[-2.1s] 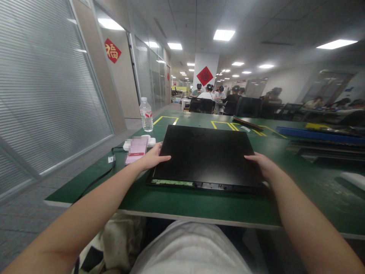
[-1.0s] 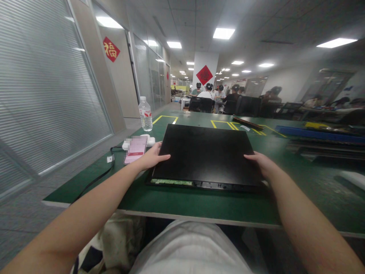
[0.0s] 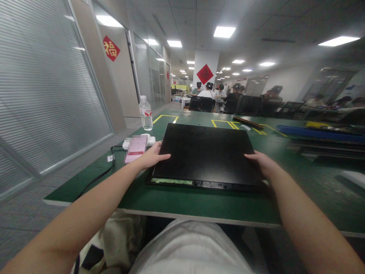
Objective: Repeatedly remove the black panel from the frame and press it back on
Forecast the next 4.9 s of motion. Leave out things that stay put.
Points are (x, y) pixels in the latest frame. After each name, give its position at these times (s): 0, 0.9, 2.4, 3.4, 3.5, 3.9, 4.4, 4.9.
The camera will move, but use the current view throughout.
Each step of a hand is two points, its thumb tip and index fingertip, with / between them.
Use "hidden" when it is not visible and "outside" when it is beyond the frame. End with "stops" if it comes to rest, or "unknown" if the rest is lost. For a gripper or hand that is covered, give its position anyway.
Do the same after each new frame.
black flat display panel: (208, 153) (207, 153) (203, 154) (200, 155) (201, 156) stops
left hand: (172, 156)/(168, 144) (172, 156)/(168, 145) (171, 150)/(167, 145) (165, 150)/(164, 147) (166, 151)/(166, 148) (169, 154)/(168, 151) (170, 156)/(169, 153) (171, 157)/(168, 153)
right hand: (243, 158)/(242, 152) (243, 157)/(242, 153) (246, 154)/(246, 148) (248, 152)/(249, 148) (248, 152)/(249, 148) (246, 153)/(247, 149) (244, 155)/(245, 151) (244, 155)/(244, 153)

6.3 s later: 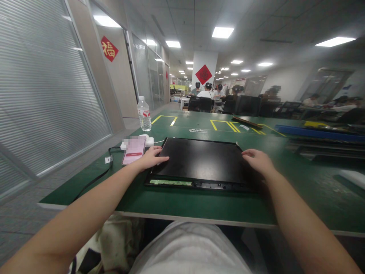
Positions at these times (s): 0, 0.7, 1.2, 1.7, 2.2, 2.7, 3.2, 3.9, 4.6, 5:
left hand: (169, 158)/(166, 154) (168, 154)/(167, 153) (169, 152)/(170, 149) (170, 153)/(169, 149) (170, 153)/(171, 146) (168, 155)/(168, 151) (168, 158)/(168, 155) (170, 159)/(166, 154) (169, 159)/(166, 148) (169, 172)/(171, 155)
right hand: (245, 157)/(242, 155) (244, 157)/(242, 155) (244, 157)/(242, 156) (248, 156)/(245, 154) (248, 163)/(244, 162) (251, 166)/(243, 161) stops

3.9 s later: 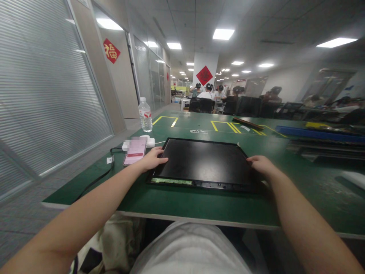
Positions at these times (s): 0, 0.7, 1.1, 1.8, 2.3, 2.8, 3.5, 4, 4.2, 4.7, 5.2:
left hand: (171, 159)/(167, 155) (169, 159)/(167, 148) (170, 172)/(172, 156) (166, 178)/(176, 160) (166, 177)/(177, 163) (167, 177)/(176, 164) (160, 161)/(166, 158) (159, 159)/(165, 157) stops

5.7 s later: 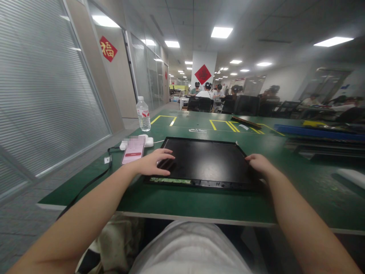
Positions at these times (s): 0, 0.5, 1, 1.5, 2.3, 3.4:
left hand: (168, 173)/(174, 160) (165, 176)/(175, 161) (167, 175)/(174, 163) (166, 160)/(167, 155) (158, 159)/(165, 150) (165, 154)/(163, 146)

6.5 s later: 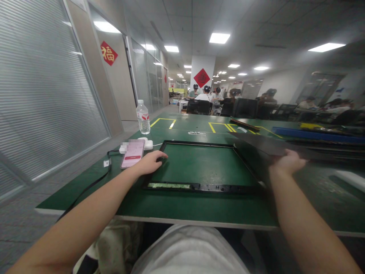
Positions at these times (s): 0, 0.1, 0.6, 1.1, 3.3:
black flat display panel: (273, 148) (274, 149) (271, 150) hidden (216, 147)
left hand: (160, 162)/(167, 159) (161, 163)/(168, 159) (162, 164)/(168, 161) (164, 164)/(169, 162) (159, 141)/(165, 142)
right hand: (283, 152)/(298, 150) (284, 153)/(300, 152) (277, 156)/(291, 156) unknown

